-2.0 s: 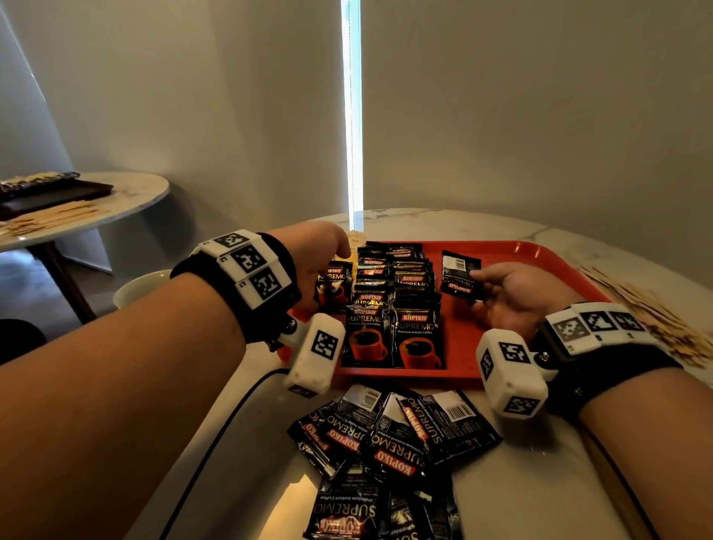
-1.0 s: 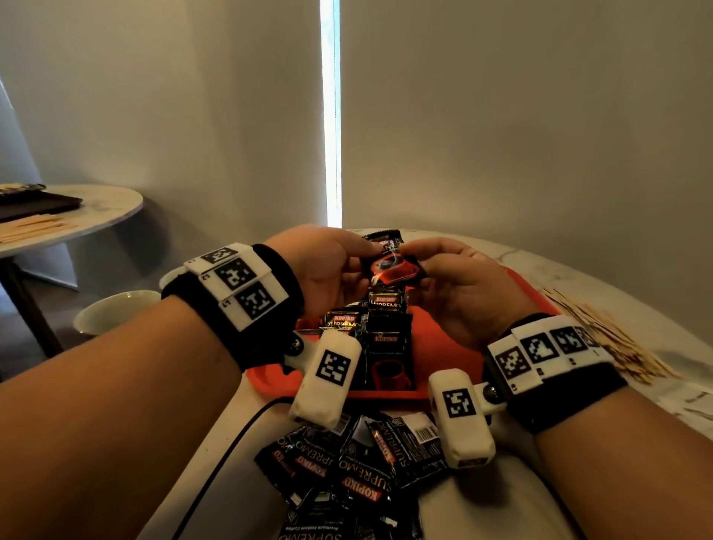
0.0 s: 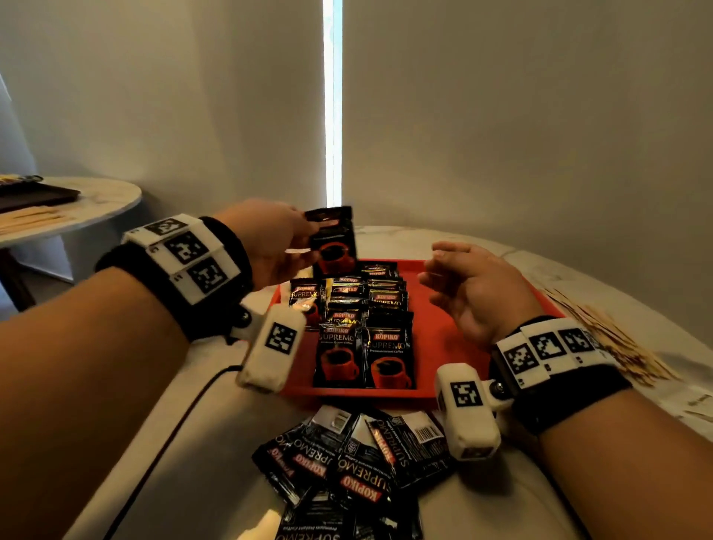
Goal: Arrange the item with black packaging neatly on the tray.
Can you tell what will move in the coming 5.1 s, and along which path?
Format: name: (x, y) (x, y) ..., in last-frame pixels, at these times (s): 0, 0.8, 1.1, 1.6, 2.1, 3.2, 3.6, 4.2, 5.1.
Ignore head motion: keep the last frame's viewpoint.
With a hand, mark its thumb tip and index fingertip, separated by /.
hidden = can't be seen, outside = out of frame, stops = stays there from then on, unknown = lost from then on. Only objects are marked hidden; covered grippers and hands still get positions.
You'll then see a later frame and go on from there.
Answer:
black Kopiko coffee sachet: (332, 241) (302, 301) (305, 303) (305, 303) (305, 299) hidden hidden hidden hidden
bunch of black Kopiko coffee sachets: (413, 448) (413, 448) (413, 448) (413, 448) (413, 448) (396, 441) (425, 401) (399, 244) (311, 263)
black Kopiko coffee sachet: hidden hidden hidden hidden hidden hidden (364, 452) (364, 452) (373, 439)
left hand: (312, 230)/(316, 229) (286, 296)/(288, 308) (290, 292)/(290, 298) (291, 288)/(294, 292) (315, 233)/(311, 235) (299, 244)/(301, 250) (306, 237)/(309, 245) (354, 218)/(394, 285) (311, 238)/(320, 238)
right hand: (435, 254)/(434, 246) (443, 273)/(438, 273) (442, 275)/(437, 274) (441, 275)/(435, 277) (440, 277)/(439, 284) (371, 480)/(337, 427) (404, 425)/(372, 417) (410, 254)/(375, 203) (377, 468)/(370, 453)

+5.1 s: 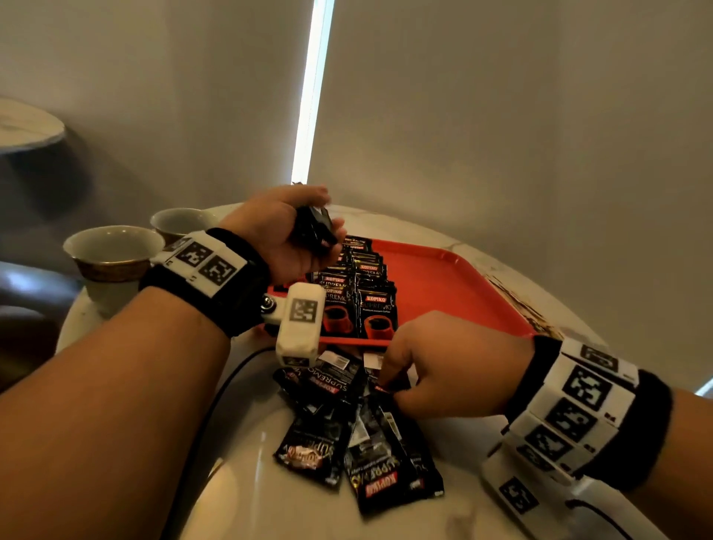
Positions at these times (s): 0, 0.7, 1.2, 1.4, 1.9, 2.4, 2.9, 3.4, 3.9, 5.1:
bunch of black Kopiko coffee sachets: (315, 228) (348, 252) (293, 219) (285, 214) (280, 214) (282, 218) (359, 252) (329, 233) (329, 227) (354, 249)
black Kopiko coffee sachet: (382, 373) (395, 218) hidden hidden hidden hidden hidden hidden hidden hidden
handful of black Kopiko coffee sachets: (319, 412) (319, 412) (319, 412) (319, 412) (328, 409) (365, 340) (395, 223) hidden hidden hidden
pair of black Kopiko coffee sachets: (391, 458) (391, 458) (391, 458) (391, 458) (391, 458) (391, 458) (391, 458) (391, 458) (401, 428) hidden
left hand: (330, 204)/(336, 206) (365, 189)/(384, 220) (302, 188)/(310, 191) (293, 185)/(302, 186) (290, 190)/(298, 188) (284, 189)/(295, 192) (363, 190)/(398, 233) (330, 179)/(347, 203) (344, 191)/(355, 215) (363, 200)/(393, 217)
right hand: (385, 395)/(375, 386) (428, 222)/(436, 235) (340, 366)/(338, 336) (327, 478)/(275, 357) (338, 450)/(300, 385) (373, 344)/(368, 346) (408, 234)/(411, 235) (378, 397)/(369, 347) (416, 473)/(387, 414) (345, 278)/(371, 223)

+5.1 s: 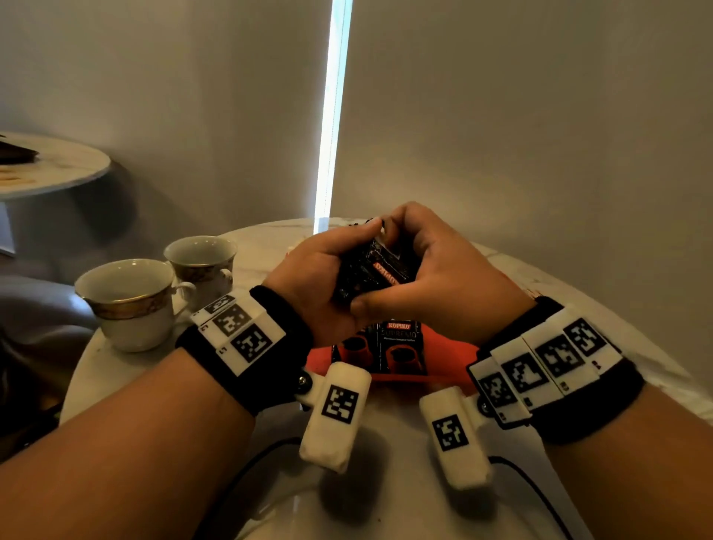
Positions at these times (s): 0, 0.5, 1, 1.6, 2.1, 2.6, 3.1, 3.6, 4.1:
bunch of black Kopiko coffee sachets: (373, 271) (381, 260) (393, 258) (422, 273) (435, 258) (419, 274) (458, 272) (455, 289) (455, 289)
black Kopiko coffee sachet: hidden hidden hidden (398, 247) (372, 219) (375, 246) (313, 247) (317, 295) (317, 302)
left hand: (376, 221)/(411, 238) (382, 243)/(410, 244) (393, 237)/(401, 231) (377, 243)/(368, 221) (362, 228)/(357, 228) (367, 243)/(361, 234) (293, 243)/(300, 218) (304, 278)/(315, 267) (314, 271)/(311, 269)
right hand: (357, 311)/(385, 247) (426, 236)/(414, 226) (403, 253)/(384, 230) (416, 252)/(410, 227) (435, 251)/(418, 230) (418, 267)/(404, 239) (457, 259)/(446, 253) (452, 273)/(440, 270) (450, 272)/(437, 268)

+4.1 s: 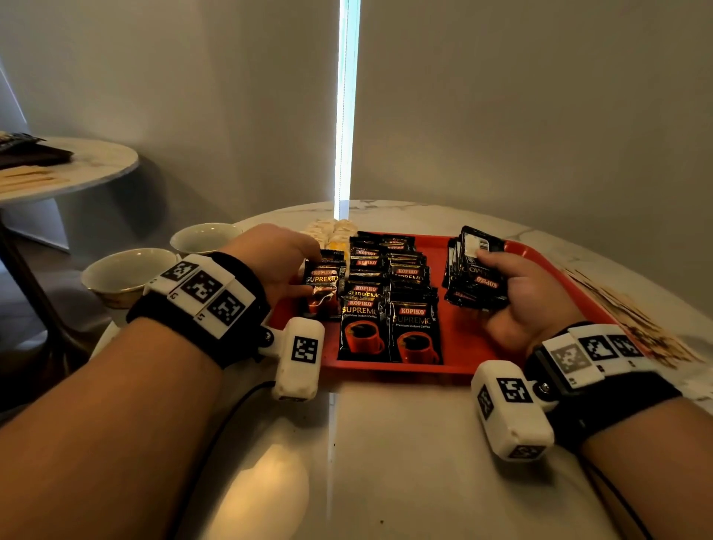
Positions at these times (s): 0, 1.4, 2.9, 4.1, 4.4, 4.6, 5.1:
bunch of black Kopiko coffee sachets: (477, 269) (430, 272) (425, 269) (465, 280) stops
black Kopiko coffee sachet: hidden hidden (379, 224) (314, 278) (317, 283) (316, 288) (316, 289)
left hand: (321, 255)/(320, 252) (399, 275)/(422, 240) (368, 228)/(371, 208) (299, 252)/(320, 251) (305, 260)/(317, 255) (305, 254)/(314, 254) (313, 251)/(317, 250)
right hand: (470, 251)/(456, 247) (424, 246)/(413, 237) (427, 243)/(415, 210) (459, 257)/(450, 259) stops

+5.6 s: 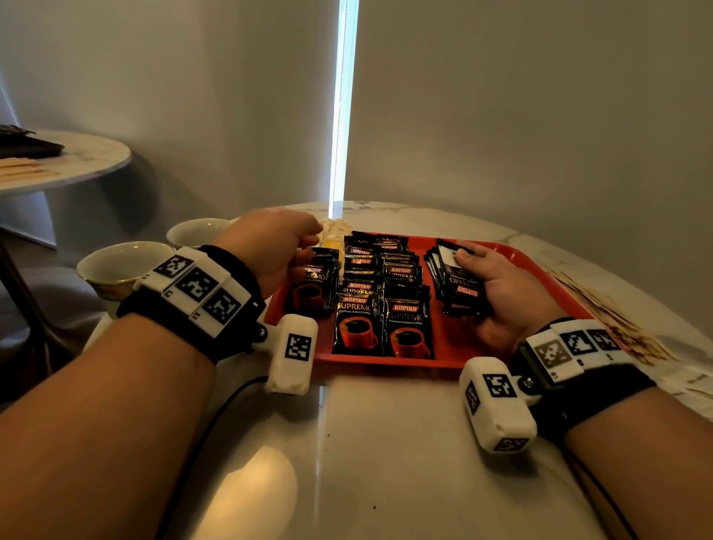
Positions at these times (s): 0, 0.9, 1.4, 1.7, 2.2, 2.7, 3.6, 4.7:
bunch of black Kopiko coffee sachets: (456, 278) (419, 275) (421, 283) (417, 282) (414, 276) (454, 267) (454, 279) (424, 276)
black Kopiko coffee sachet: hidden hidden (414, 255) (420, 237) (406, 210) (315, 221) (308, 292) hidden
left hand: (320, 229)/(321, 230) (397, 272)/(415, 250) (396, 242)/(402, 237) (389, 231)/(392, 225) (370, 205)/(374, 200) (298, 210)/(305, 189) (295, 261)/(302, 258) (402, 258)/(411, 252)
right hand: (452, 253)/(448, 246) (417, 231)/(392, 253) (434, 218)/(384, 249) (433, 227)/(386, 244) (417, 246)/(389, 248) (458, 247)/(439, 249) (452, 258)/(436, 261) (419, 249)/(403, 255)

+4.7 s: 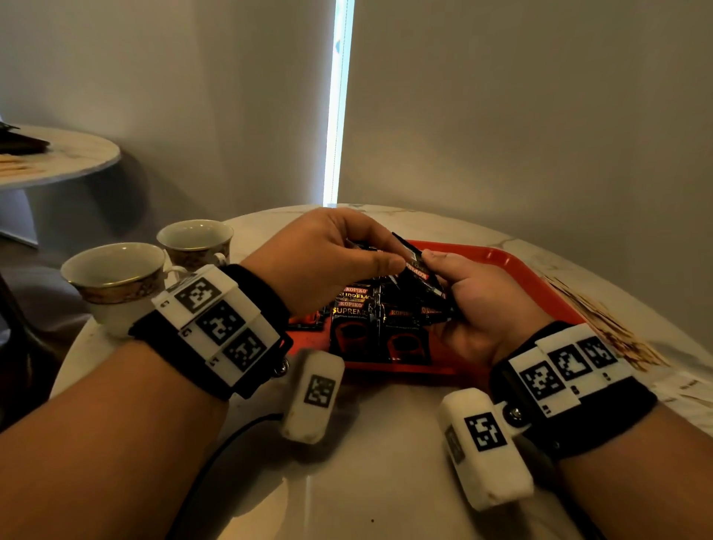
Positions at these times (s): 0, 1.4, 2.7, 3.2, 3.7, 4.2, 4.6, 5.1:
bunch of black Kopiko coffee sachets: (421, 281) (455, 290) (426, 284) (418, 270) (387, 254) (396, 251) (410, 261) (417, 262)
black Kopiko coffee sachet: (405, 267) (300, 301) hidden hidden hidden hidden hidden hidden
left hand: (401, 263)/(410, 257) (288, 262)/(299, 262) (398, 274)/(419, 251) (400, 252)/(401, 257) (391, 209)/(417, 235) (390, 234)/(396, 246) (401, 235)/(385, 236) (391, 280)/(414, 253)
right hand: (416, 254)/(400, 260) (451, 263)/(437, 274) (421, 247)/(404, 252) (421, 239)/(408, 237) (394, 252)/(412, 227) (390, 254)/(409, 209) (413, 237)/(400, 223) (427, 222)/(397, 231)

